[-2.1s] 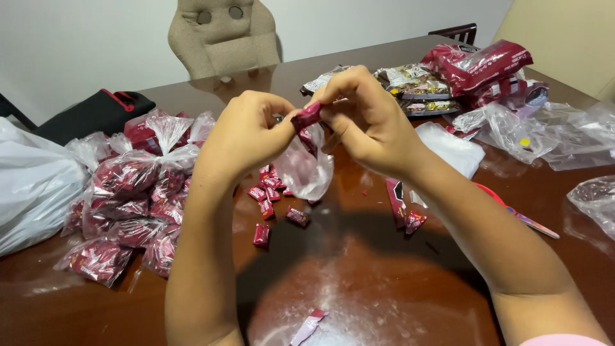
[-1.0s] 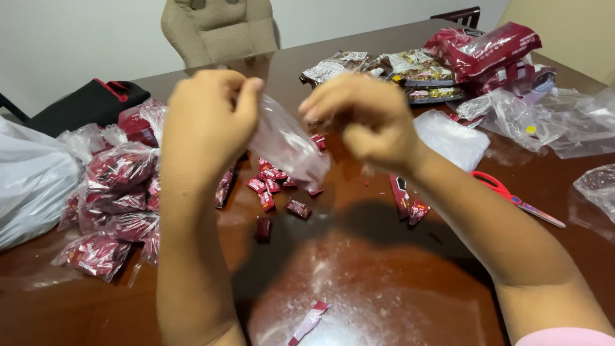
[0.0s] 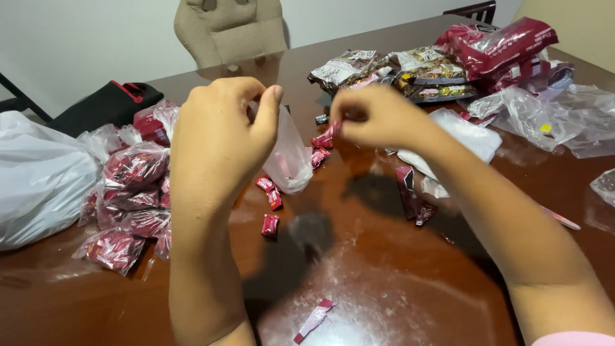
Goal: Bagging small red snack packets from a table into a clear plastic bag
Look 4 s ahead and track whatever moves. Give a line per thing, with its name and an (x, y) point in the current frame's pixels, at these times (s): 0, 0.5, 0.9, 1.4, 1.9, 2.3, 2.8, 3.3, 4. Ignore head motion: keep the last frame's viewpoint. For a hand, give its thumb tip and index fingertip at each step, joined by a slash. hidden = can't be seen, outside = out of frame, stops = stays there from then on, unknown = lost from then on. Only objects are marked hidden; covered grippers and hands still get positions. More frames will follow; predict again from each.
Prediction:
clear plastic bag: (287, 154) (309, 158) (280, 169) (247, 182) (238, 162) (244, 174) (272, 181) (297, 190) (296, 191)
small red snack packet: (332, 131) (314, 137) hidden hidden hidden hidden hidden hidden hidden
small red snack packet: (270, 226) (270, 226) (270, 226) (285, 219) (295, 215) (301, 212) (337, 165) (311, 155) hidden
left hand: (275, 91)/(263, 128) (294, 78)/(287, 110) (324, 95)/(311, 114) (158, 56)/(164, 75) (166, 51)/(176, 66) (174, 54)/(181, 70) (253, 150)/(253, 130) (269, 153)/(276, 151) (316, 151)/(331, 100)
right hand: (347, 128)/(337, 129) (314, 137)/(328, 140) (309, 167)/(310, 159) (327, 140)/(302, 134) (293, 225)/(282, 229) (305, 219)/(304, 216) (341, 177)/(334, 171) (300, 171)/(307, 148) (310, 169)/(301, 165)

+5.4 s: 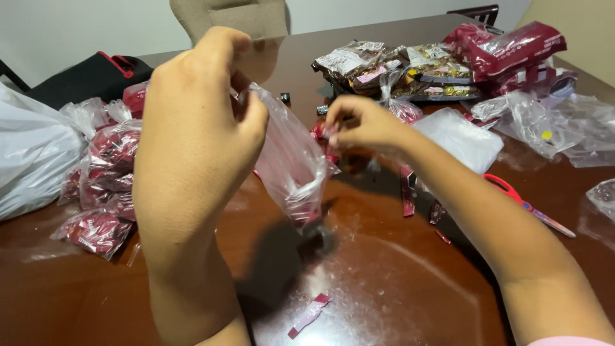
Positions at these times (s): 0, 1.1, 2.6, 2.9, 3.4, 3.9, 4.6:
clear plastic bag: (293, 161) (305, 183) (317, 180) (304, 178) (330, 186) (315, 193) (312, 218)
small red snack packet: (324, 134) (330, 149) hidden hidden hidden hidden hidden
left hand: (239, 95)/(252, 57) (303, 121)/(315, 66) (294, 118)/(312, 66) (274, 113)/(286, 77) (289, 145)/(306, 118) (279, 140)/(289, 138) (315, 148)/(317, 113)
right hand: (331, 145)/(329, 129) (323, 153)/(335, 151) (334, 157)/(310, 153) (308, 161)/(303, 123) (329, 165)/(326, 158) (343, 119)/(354, 87) (321, 219)/(318, 205)

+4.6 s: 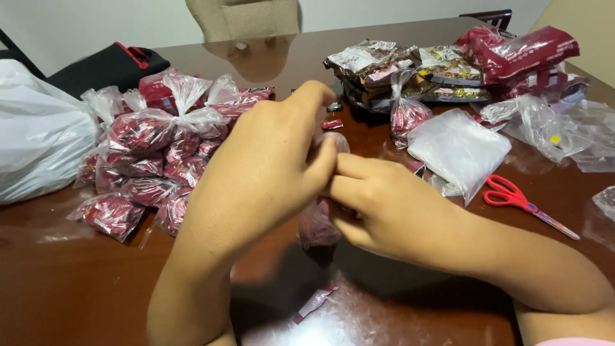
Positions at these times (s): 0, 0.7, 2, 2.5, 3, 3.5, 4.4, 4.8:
clear plastic bag: (320, 207) (324, 228) (327, 170) (319, 167) (321, 176) (306, 177) (254, 205) (252, 206)
small red snack packet: (360, 162) (360, 162) (360, 162) (360, 162) (338, 128) hidden hidden hidden
small red snack packet: hidden hidden hidden hidden hidden hidden (301, 164) (314, 167)
left hand: (326, 139)/(330, 106) (352, 152)/(354, 116) (318, 130)/(314, 102) (297, 123)/(296, 98) (300, 130)/(282, 149) (283, 133)/(259, 154) (203, 139)/(192, 164) (196, 141)/(183, 169)
right hand: (328, 209)/(326, 196) (352, 200)/(339, 209) (357, 210)/(344, 187) (348, 109)/(343, 119) (337, 132)/(346, 120) (329, 133)/(320, 107) (290, 162)/(250, 165) (320, 169)/(318, 168)

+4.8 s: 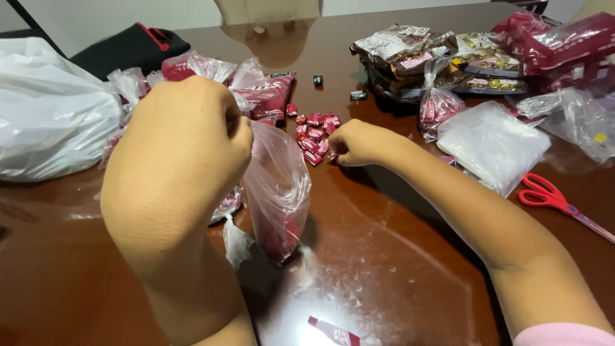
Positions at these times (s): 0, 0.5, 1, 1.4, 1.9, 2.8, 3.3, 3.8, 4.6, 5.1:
clear plastic bag: (280, 194) (282, 198) (286, 196) (287, 197) (291, 197) (290, 195) (288, 197) (294, 198) (290, 200) (285, 216)
small red snack packet: (334, 156) (283, 177) hidden hidden hidden hidden hidden hidden hidden hidden
small red snack packet: hidden hidden (339, 139) (309, 158) hidden hidden hidden hidden hidden hidden
small red snack packet: hidden hidden hidden hidden hidden hidden (331, 126) (301, 185) (301, 183) hidden
left hand: (225, 124)/(212, 153) (235, 125)/(217, 153) (243, 127)/(224, 158) (245, 128)/(227, 154) (247, 133)/(229, 164) (252, 132)/(231, 159) (254, 131)/(241, 152) (250, 135)/(233, 160) (259, 130)/(238, 153) (266, 142)/(251, 160)
right hand: (341, 159)/(339, 157) (292, 188)/(283, 165) (348, 146)/(343, 147) (314, 168)/(319, 128) (333, 152)/(324, 141) (317, 134)/(295, 127) (330, 140)/(339, 116) (303, 132)/(295, 117) (322, 149)/(321, 131) (297, 182)/(294, 176)

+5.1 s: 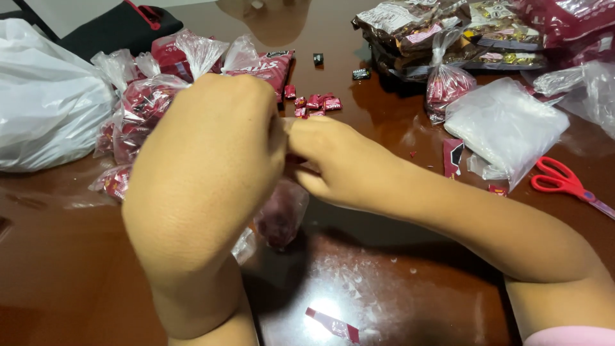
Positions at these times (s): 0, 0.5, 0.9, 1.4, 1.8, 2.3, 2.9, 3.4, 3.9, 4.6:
clear plastic bag: (283, 205) (287, 220) (285, 216) (286, 216) (287, 221) (293, 222) (291, 212) (298, 198) (304, 203) (296, 213)
left hand: (259, 125)/(243, 146) (277, 132)/(266, 146) (274, 126)/(254, 153) (283, 125)/(264, 148) (284, 124)/(264, 151) (294, 119)/(268, 142) (267, 113)/(250, 136) (245, 111)/(226, 136) (246, 131)/(227, 160) (262, 123)/(239, 154)
right hand: (296, 168)/(292, 161) (303, 192)/(293, 189) (306, 198)/(305, 198) (300, 187)/(298, 182) (306, 202)/(301, 198) (312, 197)/(308, 185) (327, 197)/(326, 192) (293, 104)/(278, 98) (302, 149)/(292, 147) (313, 216)/(322, 208)

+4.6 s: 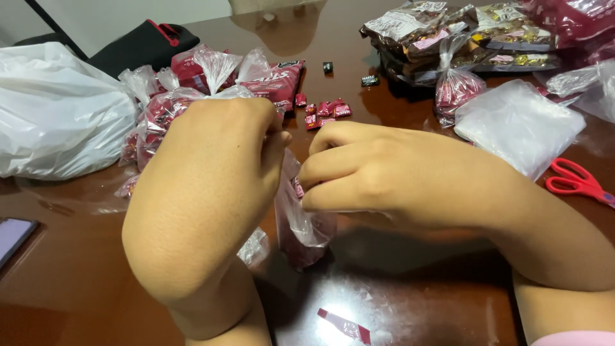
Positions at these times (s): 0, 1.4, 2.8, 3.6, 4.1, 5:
small red snack packet: hidden hidden hidden hidden (326, 110) (324, 180)
right hand: (318, 218)/(327, 211) (306, 190)/(295, 189) (320, 214)/(303, 196) (349, 158)/(302, 167) (325, 111)/(327, 104) (346, 183)/(347, 186)

